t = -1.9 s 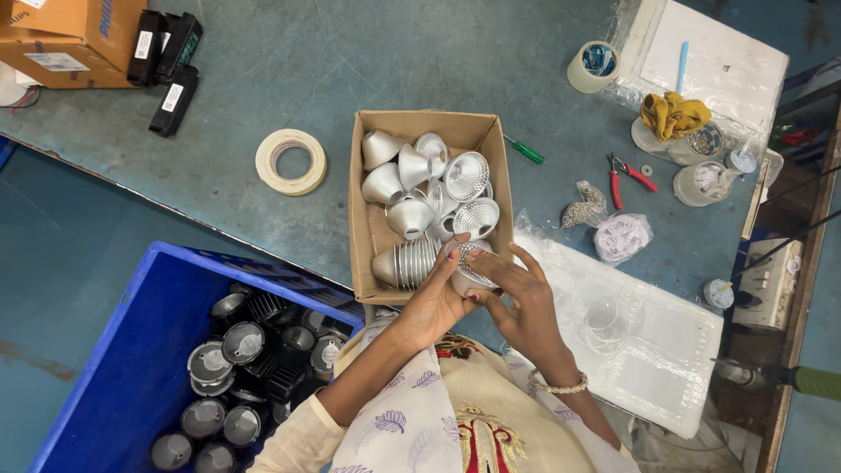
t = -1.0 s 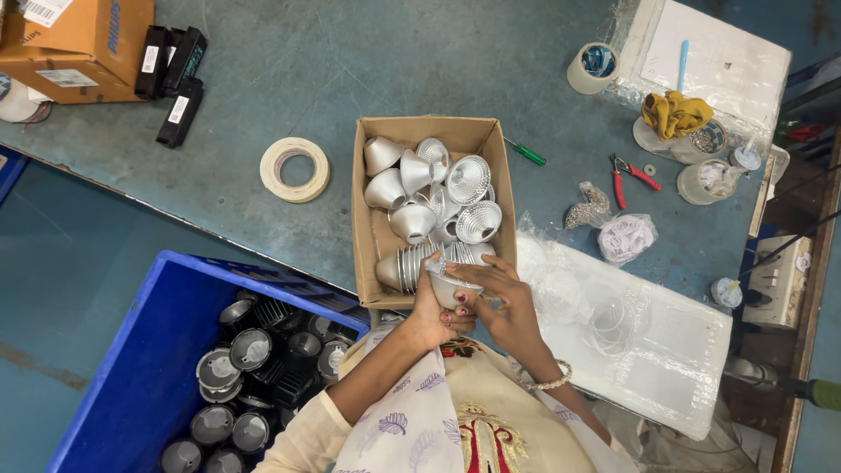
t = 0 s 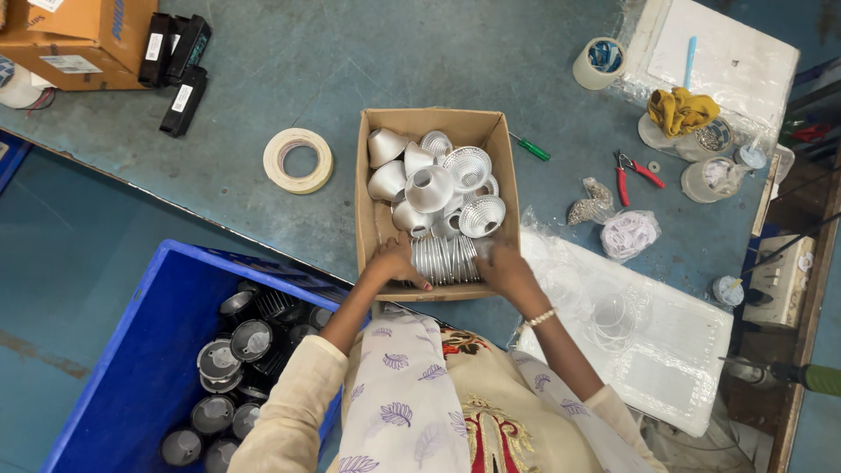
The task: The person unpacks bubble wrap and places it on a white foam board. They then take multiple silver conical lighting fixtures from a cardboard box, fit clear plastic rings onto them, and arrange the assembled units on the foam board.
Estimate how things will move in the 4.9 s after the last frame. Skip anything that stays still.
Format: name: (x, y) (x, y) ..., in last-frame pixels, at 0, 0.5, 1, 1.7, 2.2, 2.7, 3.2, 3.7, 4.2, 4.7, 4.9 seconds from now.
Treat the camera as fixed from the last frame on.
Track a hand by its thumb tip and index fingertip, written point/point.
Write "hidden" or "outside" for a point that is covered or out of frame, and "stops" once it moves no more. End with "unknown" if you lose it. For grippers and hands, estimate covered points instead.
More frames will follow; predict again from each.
stack of silver reflector cones: (444, 259) (442, 259) (443, 260) (447, 253) (432, 256) (511, 218) (590, 194) (574, 188) (541, 186) (532, 182) (572, 124)
clear plastic ring: hidden hidden hidden hidden hidden hidden hidden hidden hidden (606, 313) (622, 307)
left hand: (426, 291)/(400, 236) (403, 286)/(412, 239) (423, 290)/(422, 240) (453, 276)/(420, 239) (421, 251)/(410, 244) (473, 194)/(478, 196) (562, 159)/(561, 184) (576, 177)/(585, 162) (554, 158)/(561, 147) (530, 149)/(532, 144) (523, 163)/(530, 156)
right hand: (475, 261)/(491, 252) (458, 284)/(476, 231) (464, 266)/(467, 241) (465, 273)/(464, 248) (425, 281)/(440, 255) (473, 248)/(491, 216) (562, 208)/(579, 179) (552, 211)/(554, 197) (588, 317)/(614, 284) (583, 327)/(622, 288) (595, 305)/(641, 274)

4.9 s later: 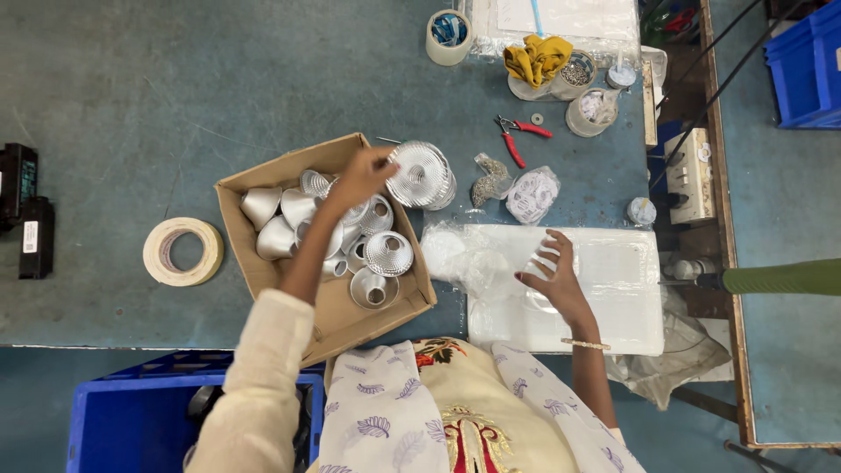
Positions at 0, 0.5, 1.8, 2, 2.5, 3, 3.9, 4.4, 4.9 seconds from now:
silver reflector cone: (415, 172) (457, 248) (421, 249) (398, 247) (339, 210) (354, 182) (385, 249) (416, 288) (421, 283)
clear plastic ring: (541, 269) (460, 245) (429, 248) (406, 245) (341, 209) (356, 182) (389, 249) (437, 292) (452, 292)
silver reflector cone: hidden hidden outside outside outside outside (473, 208) (456, 226) (456, 226)
silver reflector cone: hidden hidden (402, 8) (402, 8) (402, 8) (418, 6) (471, 231) (461, 252) (461, 252)
thin translucent film disc: hidden hidden hidden hidden hidden hidden hidden (434, 294) (430, 324)
left hand: (399, 168)/(405, 157) (418, 223)/(448, 221) (401, 244)/(419, 216) (377, 240)/(396, 210) (301, 207)/(337, 177) (316, 182)/(355, 162) (360, 252)/(375, 214) (428, 317)/(431, 257) (422, 308)/(429, 260)
right hand: (517, 278)/(549, 230) (453, 282)/(481, 223) (419, 285)/(430, 220) (407, 277)/(405, 220) (409, 44)/outside (418, 24)/outside (467, 234)/(477, 224) (429, 336)/(433, 249) (442, 318)/(447, 255)

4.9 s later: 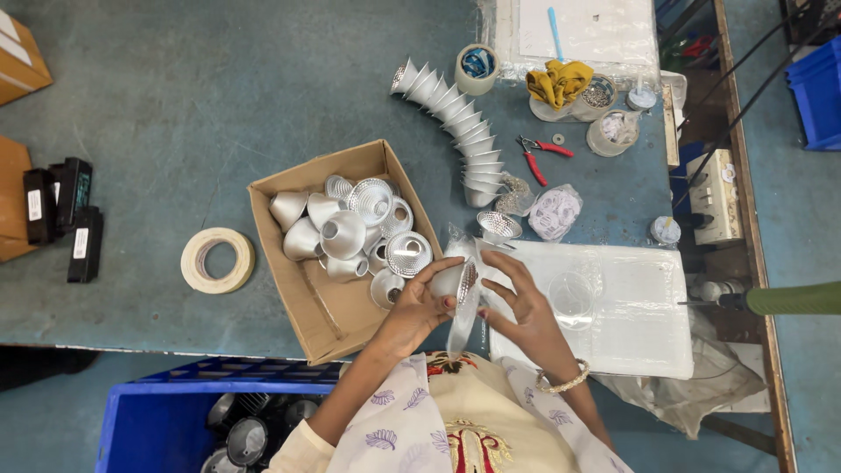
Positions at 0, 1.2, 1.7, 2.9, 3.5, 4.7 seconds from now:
silver reflector cone: (453, 282) (433, 272) (461, 291) (462, 310) (448, 281) (429, 297)
clear plastic ring: (484, 289) hidden (471, 294) (469, 313) (452, 280) (430, 288)
left hand: (454, 306)/(460, 262) (415, 269)/(428, 245) (445, 274)/(463, 263) (450, 283)/(465, 280) (436, 276)/(443, 244) (414, 259)/(434, 308)
right hand: (474, 314)/(480, 255) (467, 321)/(462, 272) (459, 340)/(477, 257) (460, 354)/(464, 275) (449, 319)/(442, 252) (441, 308)/(424, 282)

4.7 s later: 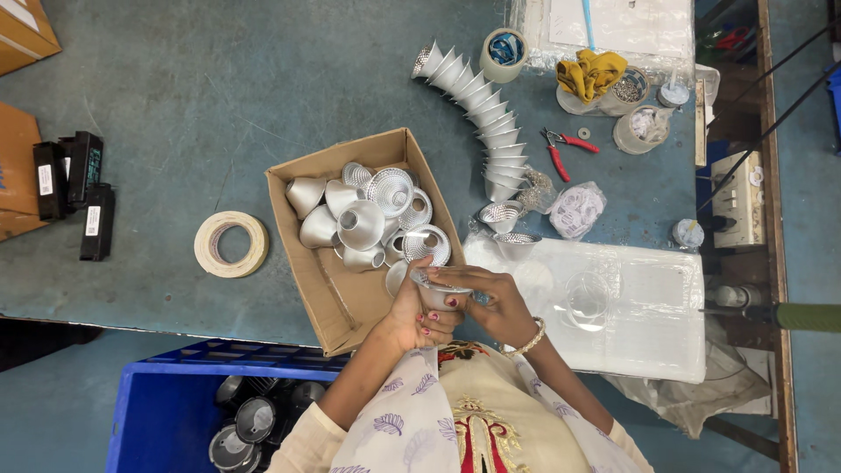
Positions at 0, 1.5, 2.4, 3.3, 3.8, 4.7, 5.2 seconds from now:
silver reflector cone: (440, 289) (427, 235) stops
silver reflector cone: (499, 217) (492, 236) (515, 254) (519, 264) (514, 267) (500, 250) (486, 258)
clear plastic ring: hidden hidden (546, 272) (512, 269) (509, 270) (494, 244) (481, 252)
left hand: (425, 249)/(445, 300) (446, 223)/(475, 235) (477, 244)/(488, 238) (499, 289)/(502, 241) (499, 291)/(500, 240) (466, 241)/(479, 220) (470, 241)/(468, 220)
right hand: (452, 300)/(436, 273) (510, 278)/(512, 249) (529, 299)/(559, 234) (497, 313)/(531, 235) (495, 317)/(527, 235) (492, 269)/(487, 245) (486, 272)/(484, 239)

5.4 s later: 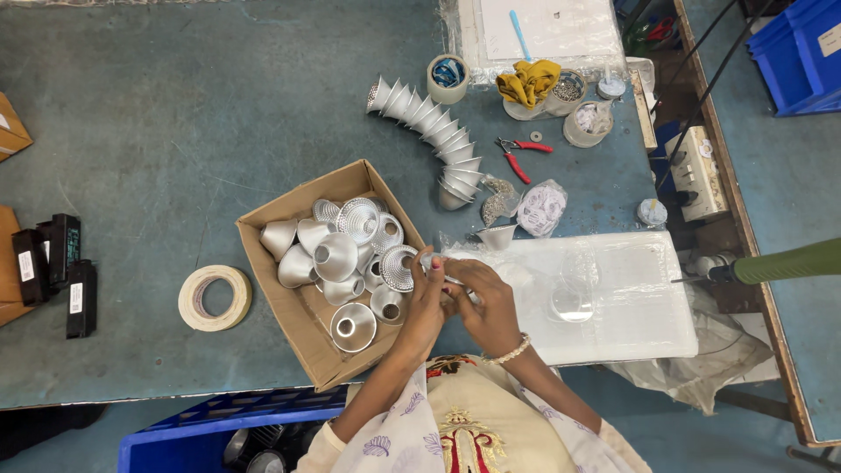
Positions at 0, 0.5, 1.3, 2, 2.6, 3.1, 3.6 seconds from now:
silver reflector cone: (447, 281) (430, 291) (402, 267) stops
silver reflector cone: (497, 238) (497, 238) (497, 238) (500, 238) (479, 257) (434, 279) (440, 305)
clear plastic ring: (449, 276) (431, 282) (407, 265) (407, 265) hidden hidden hidden
clear plastic ring: hidden hidden hidden hidden (508, 290) (484, 309) (459, 302)
left hand: (432, 265)/(435, 249) (409, 257)/(447, 277) (341, 309)/(337, 284) (340, 290)/(328, 280) (410, 269)/(426, 259) (398, 257)/(435, 258) (415, 266)/(455, 275)
right hand: (451, 288)/(443, 264) (443, 302)/(427, 280) (549, 264)/(587, 247) (497, 267)/(513, 223) (501, 304)/(496, 283) (484, 352)/(482, 267) (442, 349)/(448, 266)

